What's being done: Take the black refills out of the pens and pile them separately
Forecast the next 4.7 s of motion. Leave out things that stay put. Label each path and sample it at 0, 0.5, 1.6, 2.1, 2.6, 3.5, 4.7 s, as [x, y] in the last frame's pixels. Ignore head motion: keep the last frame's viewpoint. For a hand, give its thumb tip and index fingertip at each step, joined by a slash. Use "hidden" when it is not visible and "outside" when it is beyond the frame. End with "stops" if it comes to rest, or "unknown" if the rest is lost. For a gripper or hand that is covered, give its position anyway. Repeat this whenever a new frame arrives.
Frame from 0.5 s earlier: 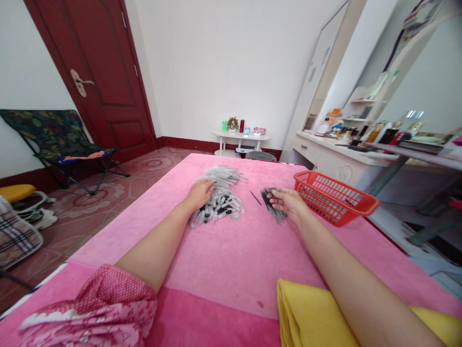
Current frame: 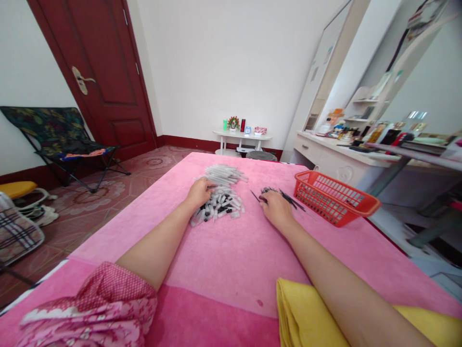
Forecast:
black pen refill: [256, 197] [253, 192] [246, 194] hidden hidden hidden hidden
translucent grey pen: hidden [215, 184] [218, 190] [218, 180] [207, 170] [229, 190] [241, 196]
left hand: [214, 190]/[218, 186] [219, 185]/[224, 183] [221, 189]/[228, 188] [222, 182]/[226, 178] [212, 172]/[211, 169] [229, 194]/[236, 192] [234, 197]/[241, 196]
right hand: [263, 202]/[261, 200] [263, 201]/[262, 201] [261, 194]/[257, 195] [249, 195]/[246, 190] [231, 212]/[234, 209] [252, 199]/[249, 195] [253, 196]/[252, 202]

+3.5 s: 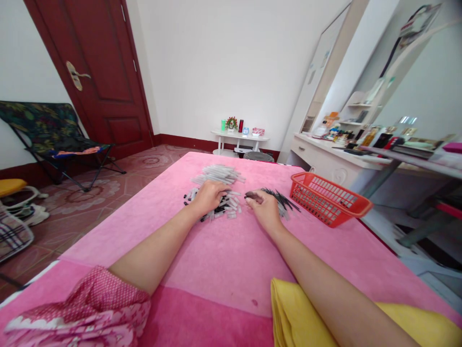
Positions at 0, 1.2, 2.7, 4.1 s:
translucent grey pen: [225, 191] [237, 196] stops

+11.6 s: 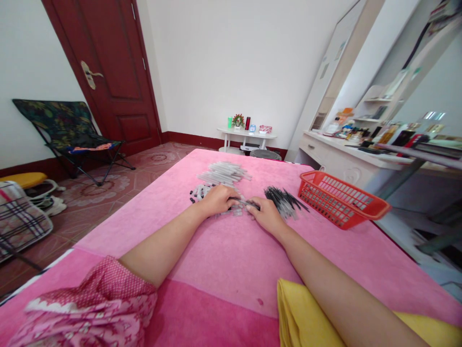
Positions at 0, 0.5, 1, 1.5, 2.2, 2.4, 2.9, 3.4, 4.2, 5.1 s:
translucent grey pen: [243, 200] [243, 201] [244, 197] [269, 182] [343, 165] [340, 171] [336, 173] hidden hidden hidden
left hand: [238, 203]/[240, 201] [238, 203]/[241, 201] [238, 187]/[240, 186] [201, 167]/[205, 169] [204, 166]/[207, 170] [205, 166]/[208, 170] [206, 166]/[209, 171] [219, 179]/[221, 179] [238, 204]/[242, 198] [202, 174]/[203, 173]
right hand: [248, 207]/[245, 208] [249, 207]/[246, 208] [252, 202]/[251, 203] [268, 190]/[269, 192] [329, 172]/[330, 165] [330, 174]/[337, 163] [346, 184]/[336, 175] [286, 191]/[283, 191] [267, 207]/[273, 205] [273, 207]/[271, 207]

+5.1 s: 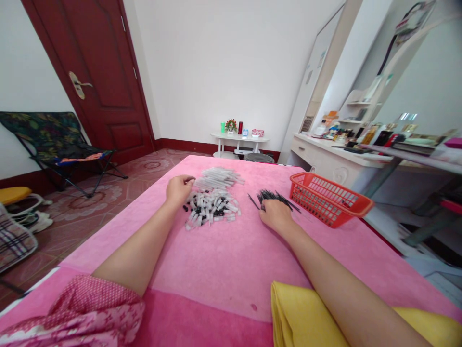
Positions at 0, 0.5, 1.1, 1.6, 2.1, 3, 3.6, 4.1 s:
black pen refill: hidden hidden [262, 207] [249, 184] [248, 189] hidden hidden hidden
translucent grey pen: hidden hidden hidden [199, 189] [208, 190] [229, 196] [234, 202] [238, 199]
left hand: [194, 181]/[195, 180] [190, 185]/[194, 184] [185, 185]/[189, 183] [201, 190]/[208, 187] [205, 191]/[213, 188] [225, 203]/[228, 198] [230, 208]/[234, 203] [185, 195]/[191, 192]
right hand: [265, 210]/[264, 210] [264, 210]/[263, 210] [264, 209]/[263, 210] [263, 191]/[260, 190] [262, 190]/[260, 191] [255, 189]/[252, 184] [239, 205]/[235, 195] [250, 197]/[247, 196]

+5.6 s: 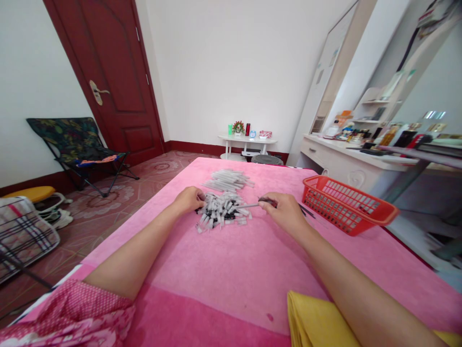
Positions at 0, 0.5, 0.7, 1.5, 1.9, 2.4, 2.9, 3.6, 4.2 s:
translucent grey pen: [250, 205] [248, 196] [248, 196] [247, 200] [244, 201] [218, 167] [225, 183] [239, 196] [245, 198]
clear pen cap: hidden hidden hidden hidden hidden hidden [237, 209] [256, 200] [260, 192]
left hand: [205, 203]/[205, 202] [225, 199]/[228, 197] [228, 199]/[229, 196] [231, 200]/[233, 204] [243, 200]/[237, 210] [215, 180]/[222, 189] [221, 187]/[227, 197] [235, 201]/[235, 210] [236, 205]/[236, 212]
right hand: [261, 203]/[258, 204] [266, 195]/[262, 196] [265, 196]/[262, 196] [266, 198]/[262, 200] [257, 197]/[258, 189] [235, 218]/[232, 214] [236, 217]/[238, 215] [252, 200]/[254, 202] [260, 196]/[256, 192]

